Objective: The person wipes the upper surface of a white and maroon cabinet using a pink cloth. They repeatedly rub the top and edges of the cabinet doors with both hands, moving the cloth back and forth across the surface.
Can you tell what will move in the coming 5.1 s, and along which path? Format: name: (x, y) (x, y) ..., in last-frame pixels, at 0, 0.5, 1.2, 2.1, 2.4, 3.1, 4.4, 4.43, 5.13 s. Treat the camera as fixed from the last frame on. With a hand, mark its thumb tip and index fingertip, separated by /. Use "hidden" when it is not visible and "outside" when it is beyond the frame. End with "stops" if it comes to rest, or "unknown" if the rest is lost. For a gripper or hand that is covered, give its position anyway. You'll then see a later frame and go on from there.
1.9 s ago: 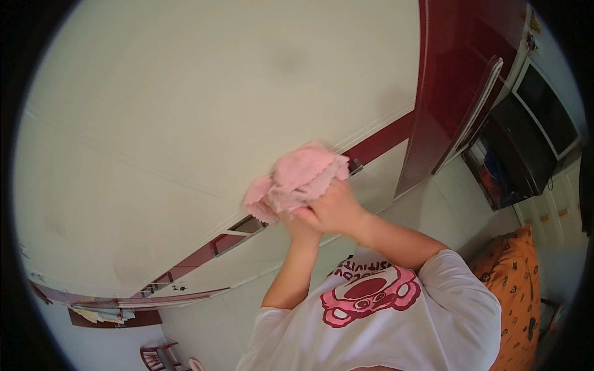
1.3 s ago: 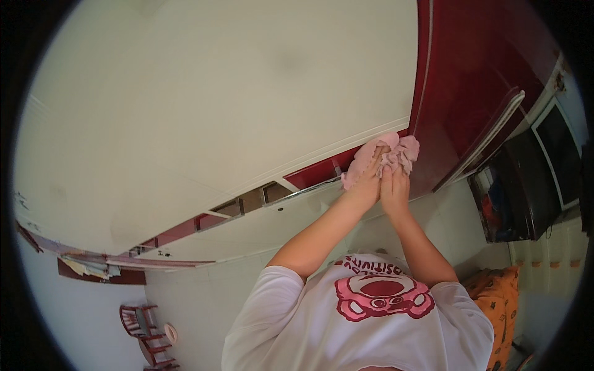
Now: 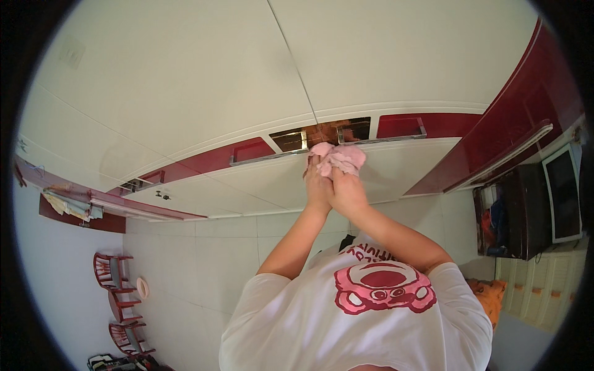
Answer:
pink cloth: (338, 159) (331, 140) (440, 128) (306, 89) (367, 31) (512, 42) hidden hidden (482, 78)
left hand: (340, 171)/(339, 158) (357, 168)/(347, 151) (446, 155)/(446, 132) (316, 75)/(289, 68) (376, 24)/outside (511, 48)/(524, 25) unknown
right hand: (327, 180)/(333, 171) (345, 153)/(344, 144) (458, 135)/(464, 126) (325, 138)/(322, 110) (384, 77)/(387, 44) (502, 69)/(516, 58) (515, 29)/(517, 21) (515, 32)/(516, 23) (479, 110)/(486, 90)

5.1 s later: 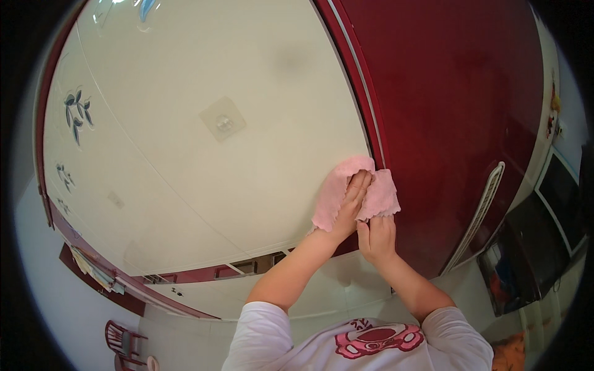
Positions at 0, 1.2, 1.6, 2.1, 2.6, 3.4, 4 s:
pink cloth: (358, 192) (376, 276) (355, 211) (369, 239) (380, 249) (380, 243) (315, 258)
left hand: (361, 199)/(369, 173) (368, 285)/(371, 268) (342, 231)/(333, 214) (360, 254)/(361, 240) (372, 258)/(369, 249) (371, 254)/(371, 250) (312, 272)/(324, 263)
right hand: (357, 224)/(366, 200) (380, 276)/(385, 271) (370, 209)/(371, 204) (374, 242)/(374, 243) (388, 243)/(393, 239) (385, 232)/(390, 228) (308, 255)/(306, 251)

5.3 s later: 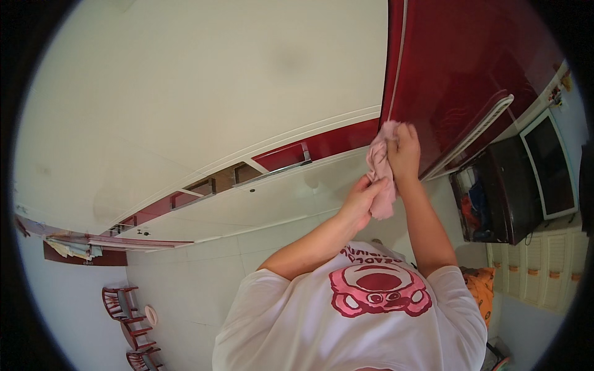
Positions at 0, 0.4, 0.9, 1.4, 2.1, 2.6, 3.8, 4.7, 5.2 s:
pink cloth: (381, 167) (346, 163) (333, 176) (262, 192) (235, 198) (277, 187) (411, 101) (431, 82) hidden
left hand: (384, 178)/(384, 172) (342, 174)/(345, 168) (311, 175)/(319, 169) (245, 190)/(249, 185) (222, 196)/(224, 191) (264, 179)/(267, 174) (401, 120)/(382, 96) (405, 108)/(419, 91) unknown
right hand: (391, 136)/(395, 131) (350, 149)/(348, 140) (342, 164)/(348, 158) (269, 185)/(271, 181) (243, 194)/(243, 191) (289, 177)/(288, 175) (427, 111)/(433, 95) (424, 102)/(430, 88) unknown

